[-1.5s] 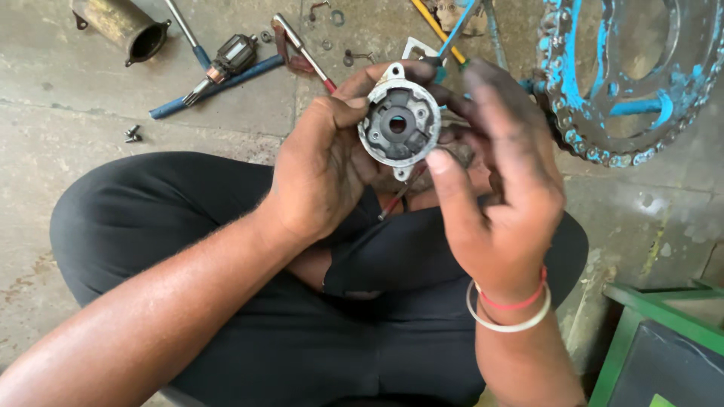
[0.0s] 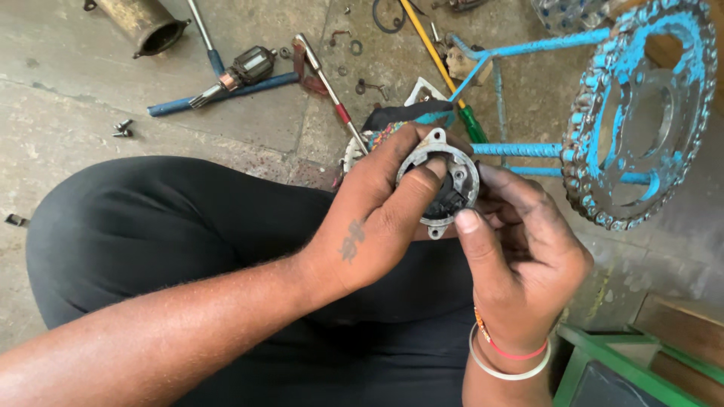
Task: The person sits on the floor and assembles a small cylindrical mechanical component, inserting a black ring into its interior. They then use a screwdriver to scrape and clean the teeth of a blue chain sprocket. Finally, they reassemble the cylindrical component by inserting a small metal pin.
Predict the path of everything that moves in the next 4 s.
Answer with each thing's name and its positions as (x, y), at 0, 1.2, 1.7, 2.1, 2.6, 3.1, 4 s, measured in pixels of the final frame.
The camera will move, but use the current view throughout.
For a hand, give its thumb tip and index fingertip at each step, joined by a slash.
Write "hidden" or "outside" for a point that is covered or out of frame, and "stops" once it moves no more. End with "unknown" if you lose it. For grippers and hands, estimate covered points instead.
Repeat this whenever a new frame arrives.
round silver metal motor end cap: (438, 184) (453, 190) (439, 204) (437, 180) (472, 190) (476, 202) (484, 209)
black ring insert: (445, 203) (451, 194) (480, 199) (506, 203) (512, 202) (469, 216) (481, 219)
left hand: (435, 165)/(450, 154) (435, 167)/(469, 144) (448, 179)/(446, 171) (421, 156)/(453, 138) (453, 230)/(475, 140) (453, 244)/(490, 157) (454, 243)/(495, 170)
right hand: (464, 211)/(488, 176) (466, 194)/(476, 177) (452, 191)/(463, 176) (510, 208)/(530, 200) (526, 214)/(537, 204) (474, 212)/(512, 211) (510, 222)/(525, 209)

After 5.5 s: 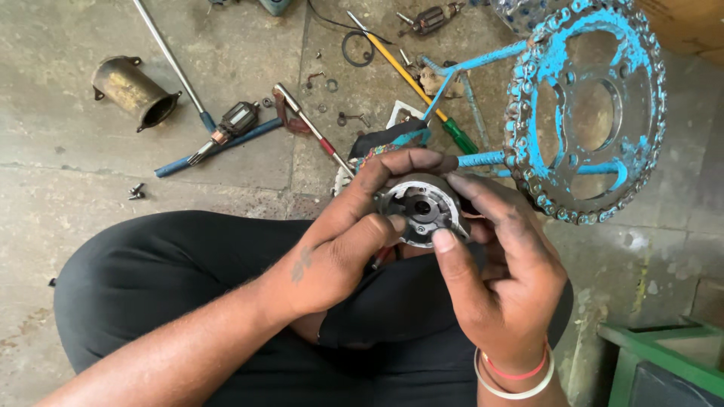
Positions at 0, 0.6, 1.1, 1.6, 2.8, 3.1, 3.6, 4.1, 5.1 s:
round silver metal motor end cap: (421, 209) (418, 209) (421, 211) (429, 217) (435, 214) (425, 208) stops
black ring insert: (412, 215) (412, 214) (416, 216) (432, 223) (438, 219) (427, 211) stops
left hand: (391, 222)/(432, 162) (393, 208)/(432, 175) (403, 217)/(432, 176) (391, 231)/(427, 179) (401, 241)/(422, 164) (391, 239)/(405, 150) (387, 237)/(399, 153) (383, 223)/(412, 159) (382, 206)/(410, 162)
right hand: (440, 228)/(461, 186) (437, 221)/(453, 181) (440, 218)/(450, 180) (427, 210)/(430, 182) (424, 213)/(423, 187) (420, 211)/(415, 186) (409, 205)/(407, 177) (417, 206)/(410, 175) (419, 206)/(412, 177)

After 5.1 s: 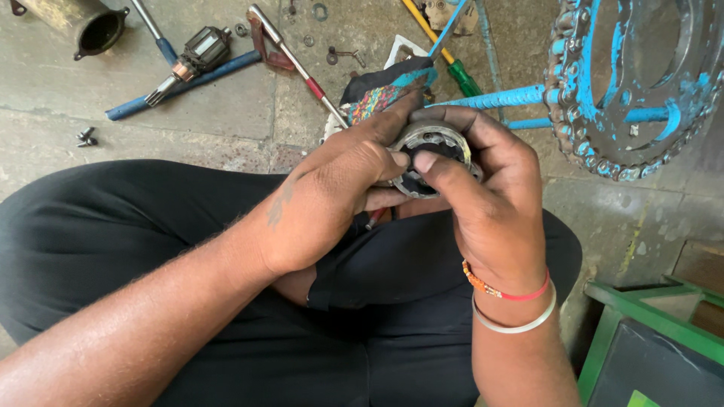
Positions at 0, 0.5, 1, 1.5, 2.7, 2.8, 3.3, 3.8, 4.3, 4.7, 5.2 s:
round silver metal motor end cap: (431, 158) (433, 159) (437, 162) (438, 160) (420, 137) (421, 136) (422, 135) (444, 141) (453, 154) (453, 155) (410, 105)
black ring insert: (433, 158) (436, 158) (439, 164) (438, 166) (421, 143) (422, 142) (425, 151) (446, 155) (447, 171) (446, 171) (413, 122)
left hand: (383, 156)/(415, 104) (381, 155)/(415, 109) (387, 161)/(422, 106) (386, 156)/(423, 108) (369, 123)/(423, 85) (370, 124)/(424, 86) (379, 118)/(446, 87) (400, 140)/(453, 103) (409, 158)/(454, 114) (411, 163)/(464, 113) (371, 110)/(411, 52)
right hand: (426, 157)/(419, 122) (426, 158)/(422, 121) (422, 155)/(423, 129) (419, 158)/(421, 120) (442, 147)/(445, 84) (441, 144)/(456, 83) (435, 157)/(475, 123) (422, 156)/(470, 110) (424, 163)/(478, 121) (418, 164)/(470, 125) (412, 149)/(459, 102)

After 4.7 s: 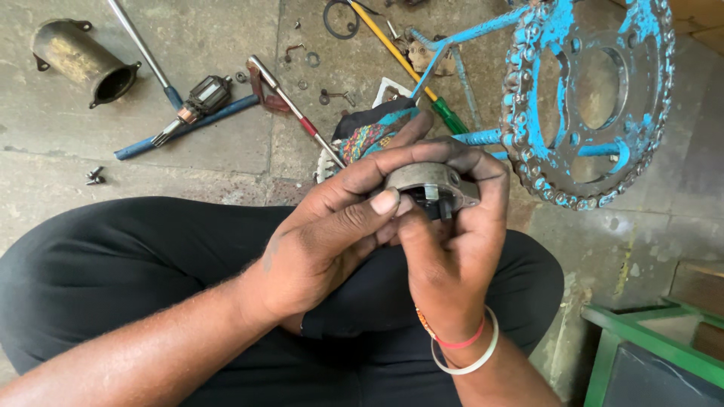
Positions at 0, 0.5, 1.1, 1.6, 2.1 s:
round silver metal motor end cap: (428, 190) (389, 146) (364, 129) (364, 139) (349, 187)
black ring insert: (424, 203) (392, 162) (379, 135) (374, 147) (367, 145)
left hand: (388, 199)/(435, 153) (352, 153)/(389, 101) (357, 159)/(356, 90) (353, 153)/(366, 101) (326, 165)/(323, 157)
right hand: (398, 198)/(443, 163) (391, 186)/(430, 145) (355, 174)/(358, 147) (352, 164)/(353, 156) (366, 158)/(354, 154)

